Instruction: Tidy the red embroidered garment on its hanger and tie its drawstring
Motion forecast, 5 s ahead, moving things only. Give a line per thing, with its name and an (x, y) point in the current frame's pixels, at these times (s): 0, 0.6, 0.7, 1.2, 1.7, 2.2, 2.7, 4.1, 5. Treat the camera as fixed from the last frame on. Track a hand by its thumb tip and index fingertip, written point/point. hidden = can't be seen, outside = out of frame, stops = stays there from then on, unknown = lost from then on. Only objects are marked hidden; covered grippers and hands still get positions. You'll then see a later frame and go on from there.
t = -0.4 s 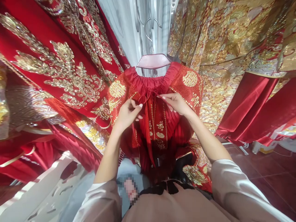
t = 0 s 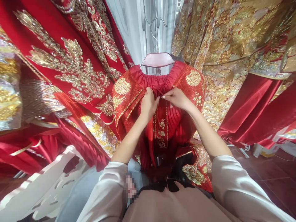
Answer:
left hand: (156, 97)/(154, 93) (138, 85)/(134, 83) (136, 85)/(134, 84) (155, 80)/(155, 82) (158, 85)/(156, 86) (155, 85)/(154, 86) (141, 82)/(145, 85) (148, 89)/(147, 90) (148, 85)/(148, 88)
right hand: (160, 96)/(163, 103) (168, 83)/(172, 90) (172, 82)/(174, 90) (160, 80)/(153, 79) (164, 84)/(155, 83) (161, 86)/(164, 91) (167, 93)/(168, 95) (165, 89)/(164, 89) (169, 88)/(171, 88)

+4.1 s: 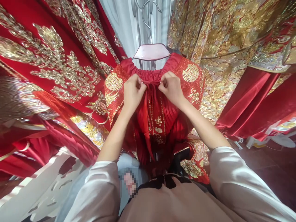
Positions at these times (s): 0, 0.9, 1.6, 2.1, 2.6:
red pleated embroidered skirt with drawstring: (154, 107) (153, 106) (149, 98) stops
red and gold embroidered jacket: (196, 160) (196, 160) (196, 160) (196, 151) (185, 145)
left hand: (142, 85)/(141, 86) (143, 80)/(142, 84) (136, 75)/(135, 66) (174, 138)/(179, 136) (141, 129)/(142, 124)
right hand: (161, 84)/(160, 84) (165, 84)/(167, 84) (203, 98)/(198, 95) (204, 153)/(200, 143) (225, 132)/(211, 132)

